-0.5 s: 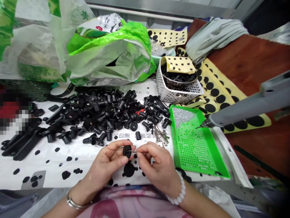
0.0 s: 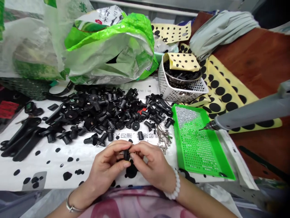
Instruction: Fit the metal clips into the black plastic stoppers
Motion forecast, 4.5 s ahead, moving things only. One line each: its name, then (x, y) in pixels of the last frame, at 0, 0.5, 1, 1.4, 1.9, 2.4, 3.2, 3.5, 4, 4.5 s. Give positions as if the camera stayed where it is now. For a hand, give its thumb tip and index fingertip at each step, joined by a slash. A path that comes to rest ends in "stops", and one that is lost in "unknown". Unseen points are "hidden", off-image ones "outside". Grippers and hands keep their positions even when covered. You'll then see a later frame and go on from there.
black plastic stopper: (126, 155) (112, 160) (104, 163) (102, 161) (102, 158) (110, 156) (132, 152) (132, 153) (130, 153) (136, 150)
thin metal clip: hidden hidden hidden hidden hidden hidden (131, 151) (130, 152) (134, 150) (139, 149)
left hand: (128, 161)/(129, 147) (114, 165)/(115, 151) (98, 168)/(103, 155) (98, 164)/(103, 153) (101, 157)/(109, 154) (107, 155)/(112, 155) (50, 144)/(52, 140) (51, 133)/(53, 129) (66, 120)/(72, 114) (86, 140)/(89, 133)
right hand: (133, 155)/(128, 155) (117, 156)/(113, 158) (108, 160)/(104, 160) (107, 164)/(101, 162) (102, 164)/(99, 156) (113, 158)/(107, 156) (136, 154)/(134, 151) (136, 155)/(134, 151) (135, 155)/(133, 151) (140, 152)/(138, 147)

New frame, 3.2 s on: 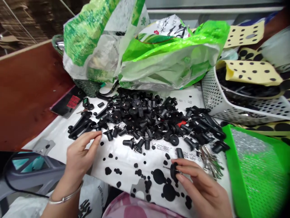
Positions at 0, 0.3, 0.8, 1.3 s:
black plastic stopper: (174, 171) (173, 172) (171, 171) (180, 171)
thin metal clip: (172, 170) (170, 170) (177, 170) (183, 170)
left hand: (100, 138)/(101, 134) (102, 128)/(102, 125) (112, 118)/(115, 114) (128, 142)/(132, 137)
right hand: (179, 176)/(178, 172) (178, 177)/(176, 171) (176, 175)/(174, 170) (184, 174)/(183, 169)

